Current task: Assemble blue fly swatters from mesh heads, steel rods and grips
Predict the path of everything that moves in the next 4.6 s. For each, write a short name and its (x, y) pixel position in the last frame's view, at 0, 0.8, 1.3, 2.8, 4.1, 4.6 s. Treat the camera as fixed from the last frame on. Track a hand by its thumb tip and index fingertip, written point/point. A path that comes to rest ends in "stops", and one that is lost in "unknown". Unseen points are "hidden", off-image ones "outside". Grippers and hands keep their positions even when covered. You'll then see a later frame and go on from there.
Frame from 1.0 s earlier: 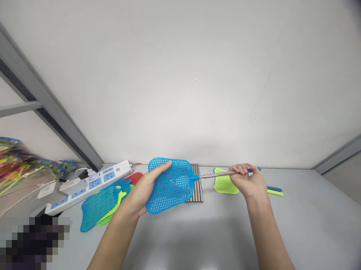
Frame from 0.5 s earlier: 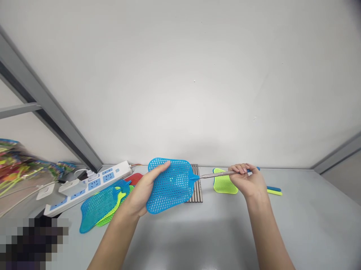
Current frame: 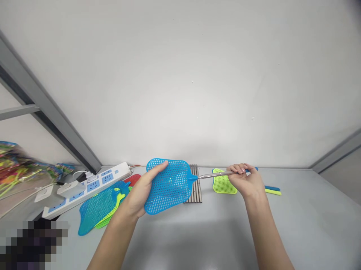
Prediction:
left hand: (170, 166)/(178, 164) (168, 166)/(178, 164) (169, 165)/(179, 165) (168, 164)/(174, 162) (178, 166)/(181, 166) (168, 164)/(172, 161)
right hand: (243, 165)/(248, 170) (240, 167)/(245, 170) (240, 167)/(246, 171) (239, 167)/(244, 172) (246, 163)/(248, 174) (236, 161)/(241, 162)

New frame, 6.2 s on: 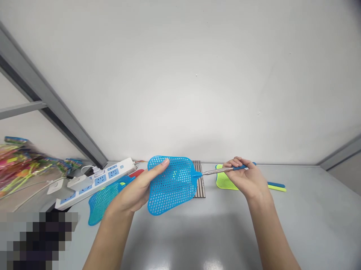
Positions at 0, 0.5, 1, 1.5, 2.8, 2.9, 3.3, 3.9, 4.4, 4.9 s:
blue fly swatter with steel rod and blue grip: (193, 175) (195, 176) (192, 176) (195, 173) (202, 183) (202, 183) (204, 182) (206, 176) (209, 175) (210, 176)
left hand: (168, 163)/(182, 161) (169, 162)/(185, 157) (143, 152)/(160, 150) (200, 180)/(199, 161) (200, 185)/(198, 197) (202, 185)/(198, 198) (201, 183)/(202, 177) (184, 166)/(174, 152) (186, 169)/(185, 156) (193, 175)/(186, 160)
right hand: (238, 161)/(243, 162) (240, 161)/(245, 163) (240, 161)/(244, 163) (241, 161)/(245, 163) (237, 164)/(237, 180) (235, 163)/(236, 178) (247, 157)/(251, 171) (257, 160)/(263, 171) (256, 161)/(262, 170) (261, 161)/(265, 174)

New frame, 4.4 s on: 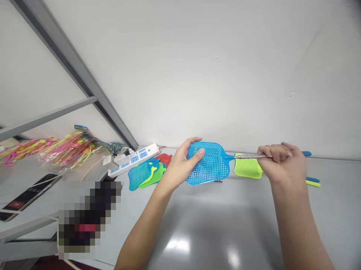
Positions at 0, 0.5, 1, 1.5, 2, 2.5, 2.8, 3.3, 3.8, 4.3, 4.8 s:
blue fly swatter with steel rod and blue grip: (226, 158) (227, 159) (225, 160) (226, 159) (228, 160) (227, 159) (226, 159) (226, 159) (226, 160) (232, 161) (244, 164)
left hand: (204, 150)/(203, 140) (211, 156)/(205, 144) (209, 156)/(203, 144) (208, 154)/(203, 143) (212, 155)/(206, 144) (210, 154)/(205, 142) (208, 154)/(204, 142) (207, 152)/(204, 141) (207, 152)/(205, 141) (208, 152)/(206, 140) (216, 145)/(210, 132)
right hand: (281, 147)/(288, 158) (287, 148)/(291, 161) (291, 149)/(291, 165) (290, 147)/(286, 164) (293, 147)/(290, 165) (288, 143)/(288, 160) (285, 143)/(287, 160) (284, 143)/(286, 160) (285, 145)/(286, 161) (296, 147)/(299, 163) (318, 154)/(321, 171)

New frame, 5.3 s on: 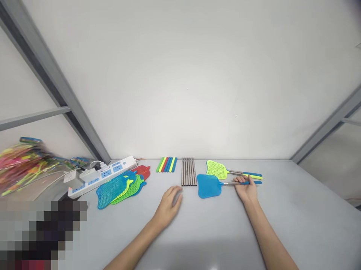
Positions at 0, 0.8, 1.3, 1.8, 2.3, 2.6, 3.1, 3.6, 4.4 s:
blue fly swatter with steel rod and blue grip: (221, 184) (224, 176) stops
blue mesh swatter head: (112, 188) (112, 188) (112, 188) (112, 188) (112, 188) (111, 190) (115, 187) (119, 189) (133, 190)
left hand: (181, 196)/(185, 189) (178, 197)/(183, 197) (176, 199)/(181, 200) (177, 198)/(182, 201) (163, 188)/(167, 185) (141, 182)/(137, 176) (137, 182)/(133, 178) (139, 181)/(138, 181) (151, 184)/(150, 183)
right hand: (247, 173)/(247, 178) (253, 173)/(247, 176) (249, 178)/(250, 178) (250, 180)/(250, 179) (230, 182)/(232, 181) (228, 183)/(230, 181) (215, 185)/(211, 180) (207, 188)/(205, 179) (209, 187)/(206, 179)

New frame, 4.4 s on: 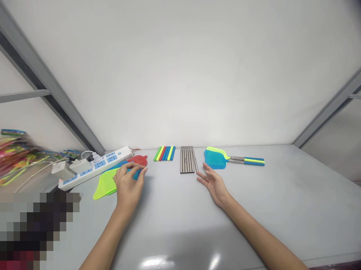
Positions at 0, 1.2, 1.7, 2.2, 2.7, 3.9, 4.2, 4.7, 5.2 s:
blue mesh swatter head: (129, 178) (157, 192) stops
steel rod: (196, 160) (196, 158) (196, 159) (200, 162) (203, 170) (193, 173) (193, 173) (195, 173) (205, 188)
left hand: (145, 168)/(145, 168) (179, 188)/(180, 189) (177, 189)/(181, 189) (177, 190)/(180, 190) (177, 190)/(181, 190) (178, 190)/(181, 190) (178, 191)/(182, 191) stops
right hand: (209, 171)/(205, 163) (204, 173)/(209, 163) (205, 170)/(204, 164) (214, 165)/(209, 166) (210, 166)/(208, 170) (210, 170)/(208, 171) (200, 177)/(196, 175) (196, 183)/(194, 190) (202, 195)/(207, 210)

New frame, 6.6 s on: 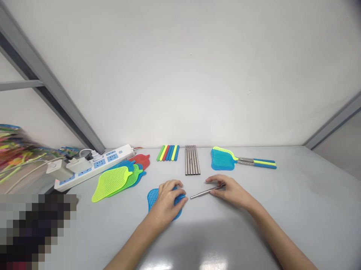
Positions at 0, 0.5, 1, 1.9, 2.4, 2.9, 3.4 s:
left hand: (185, 199)/(187, 196) (172, 222)/(169, 180) (175, 220)/(176, 184) (176, 220)/(177, 183) (176, 222)/(177, 185) stops
right hand: (214, 191)/(208, 182) (226, 184)/(223, 183) (219, 184)/(216, 183) (216, 181)/(216, 185) stops

